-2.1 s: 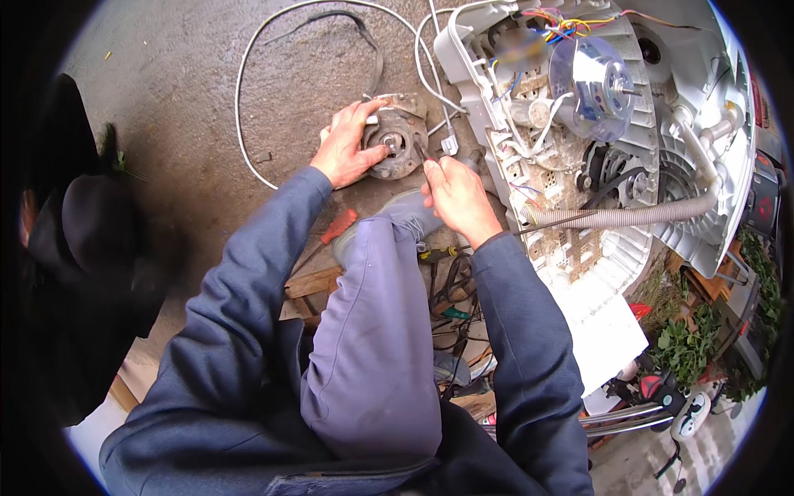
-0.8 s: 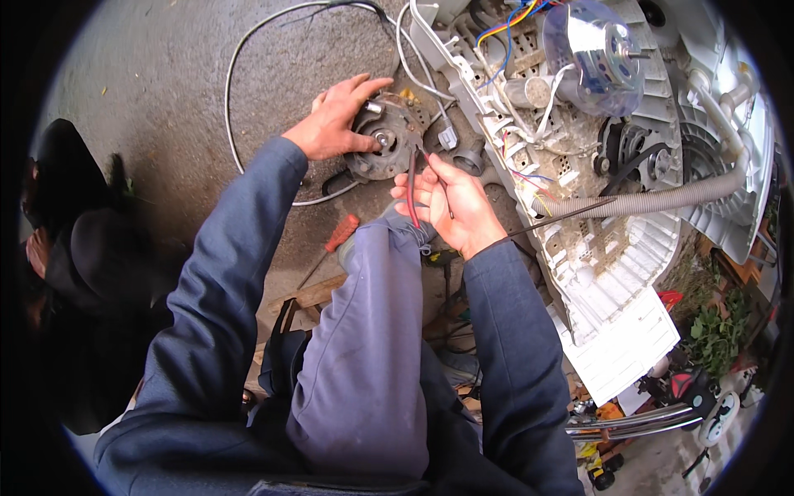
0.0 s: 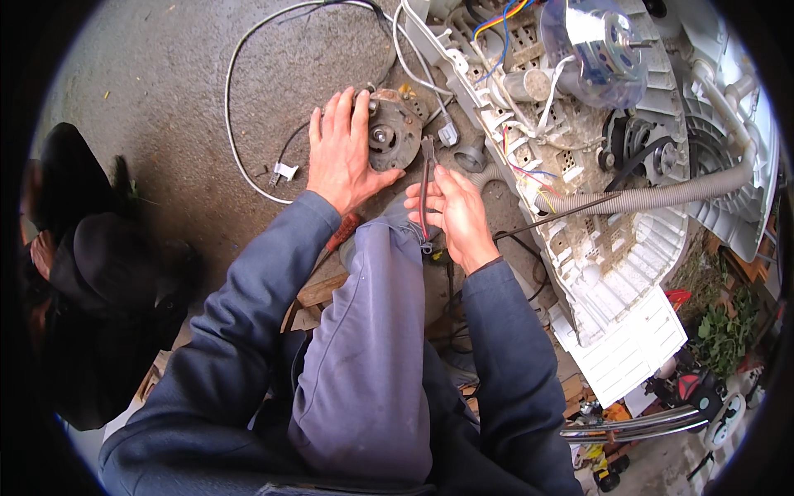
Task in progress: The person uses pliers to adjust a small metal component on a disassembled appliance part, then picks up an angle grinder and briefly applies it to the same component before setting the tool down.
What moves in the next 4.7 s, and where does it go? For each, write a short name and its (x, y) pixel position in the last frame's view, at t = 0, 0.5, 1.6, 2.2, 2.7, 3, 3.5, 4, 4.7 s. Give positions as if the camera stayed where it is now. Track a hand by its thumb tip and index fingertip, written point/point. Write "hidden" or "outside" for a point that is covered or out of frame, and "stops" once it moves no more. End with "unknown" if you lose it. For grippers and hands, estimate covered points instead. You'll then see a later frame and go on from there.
red-handled pliers: (426, 184) (411, 180) (434, 328) stops
black angle grinder: hidden hidden outside (523, 432) outside (548, 484) (596, 325) (549, 229) (515, 205)
left hand: (393, 171)/(364, 92) (396, 170)/(367, 94) outside (501, 467)/(527, 468) (493, 427)/(513, 417) (528, 455)/(536, 408) (587, 438)/(591, 407) (593, 456)/(606, 418) (594, 456)/(601, 418)
right hand: (440, 164)/(425, 183) (430, 149)/(416, 169) (434, 320)/(434, 319) (492, 364)/(483, 366) (506, 385)/(499, 379) (504, 411)/(507, 395) (500, 376)/(500, 381) (499, 382)/(497, 378) (512, 367)/(512, 366)

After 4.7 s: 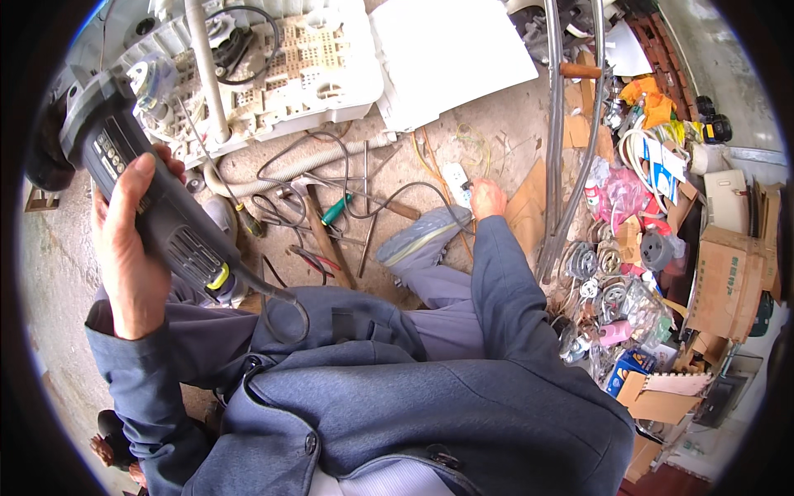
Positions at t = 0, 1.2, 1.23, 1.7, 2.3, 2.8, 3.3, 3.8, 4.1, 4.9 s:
black angle grinder: (139, 192) (144, 120) (145, 120) (98, 189) (93, 179) (86, 227) (72, 267) (73, 253) (79, 251) (94, 250)
left hand: (142, 158)/(153, 148) (72, 160)/(87, 152) (70, 161)/(87, 151) (71, 174)/(87, 165) (68, 170)/(83, 161) (125, 184)/(130, 176) (157, 268)/(143, 265) (155, 254)/(154, 247) (158, 257)/(128, 265) (188, 235)/(147, 243)
right hand: (474, 187)/(476, 188) (208, 245)/(220, 169) (192, 244)/(209, 161) (124, 220)/(123, 176) (139, 227)/(146, 162) (143, 244)/(121, 194) (192, 220)/(187, 195) (207, 214)/(207, 192) stops

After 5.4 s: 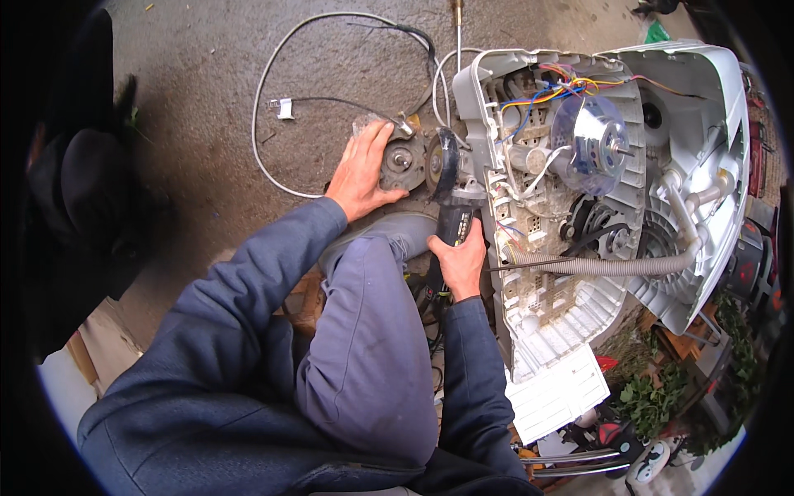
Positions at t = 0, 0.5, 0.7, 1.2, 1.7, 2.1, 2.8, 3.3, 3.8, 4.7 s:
black angle grinder: (454, 211) (456, 212) (456, 211) (456, 212) (457, 206) (457, 206) (457, 204) (456, 202) (488, 246) (610, 404)
right hand: (434, 236)/(457, 226) (436, 235)/(459, 224) (437, 236)/(459, 224) (435, 235)/(458, 224) (438, 227)/(462, 215) (437, 228)/(462, 215) (437, 226)/(460, 214) (436, 225)/(460, 214) (457, 269)/(481, 253) (510, 463)/(568, 413)

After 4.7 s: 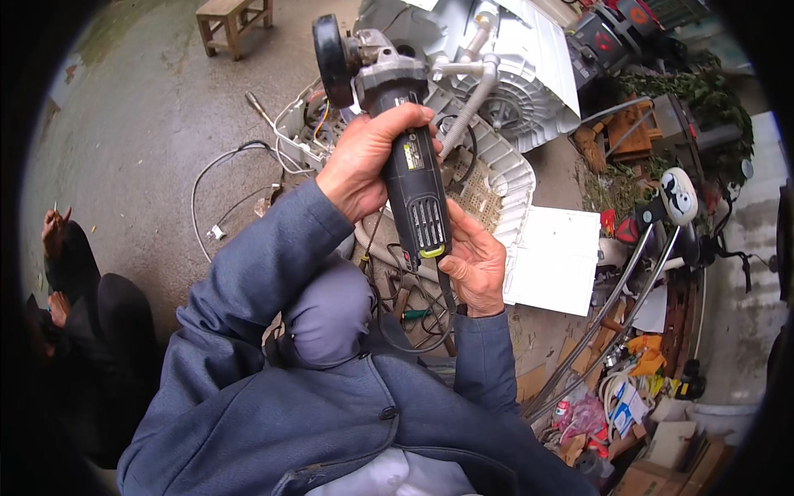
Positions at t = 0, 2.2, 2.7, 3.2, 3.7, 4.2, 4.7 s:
black angle grinder: (403, 149) (422, 217) (434, 215) (455, 212) (459, 225) (457, 220) (455, 226)
left hand: (426, 113)/(430, 127) (457, 193)/(444, 193) (462, 211)/(447, 207) (481, 232)/(465, 221) (488, 238)/(474, 225) stops
right hand: (442, 260)/(445, 199) (476, 338)/(474, 342) (475, 345)/(473, 350) (476, 349)/(475, 357) (475, 345)/(479, 354) (475, 343)/(484, 352) (461, 343)/(470, 345)

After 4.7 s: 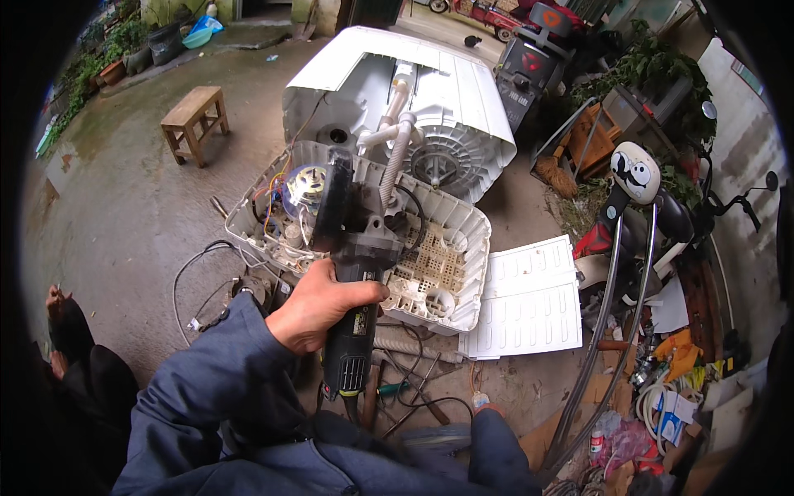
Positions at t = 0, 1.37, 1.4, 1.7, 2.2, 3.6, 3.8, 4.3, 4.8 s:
black angle grinder: (355, 283) (408, 303) (412, 303) (467, 343) (506, 388) (519, 410) (522, 413) (513, 403) (518, 412)
left hand: (390, 289)/(380, 284) (422, 281)/(416, 280) (424, 283)/(418, 282) (474, 328)/(468, 322) (427, 361)/(438, 342) (245, 262)/(253, 251) (246, 260)/(255, 251) (237, 259)/(248, 251) (259, 278)/(268, 273)
right hand: (474, 409)/(485, 409) (484, 381)/(505, 368) (475, 369)/(494, 355) (401, 377)/(465, 343) (472, 395)/(481, 390) (502, 401)/(503, 405) (505, 402)/(507, 406) (481, 395)/(495, 401) (500, 405)/(523, 403)

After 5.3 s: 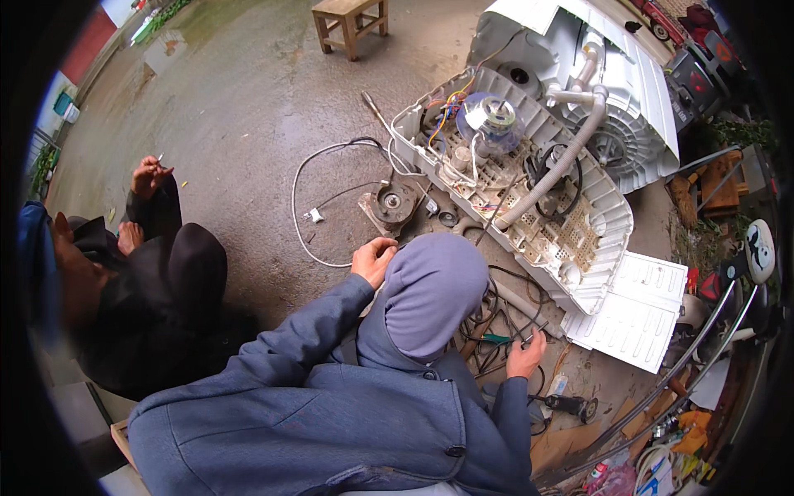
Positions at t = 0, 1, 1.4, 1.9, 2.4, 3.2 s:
long metal socket wrench: (385, 124) (385, 124) (385, 124) (385, 124) (376, 114) (468, 181)
left hand: (394, 247)/(394, 243) (359, 248)/(361, 248) (345, 238)/(347, 238) (377, 134)/(373, 136) (378, 126)/(371, 132) (466, 204)/(469, 187)
right hand: (517, 343)/(533, 330) (446, 365)/(447, 364) (449, 325)/(450, 325) (458, 333)/(460, 330) (459, 332)/(458, 328) (565, 130)/(552, 133)

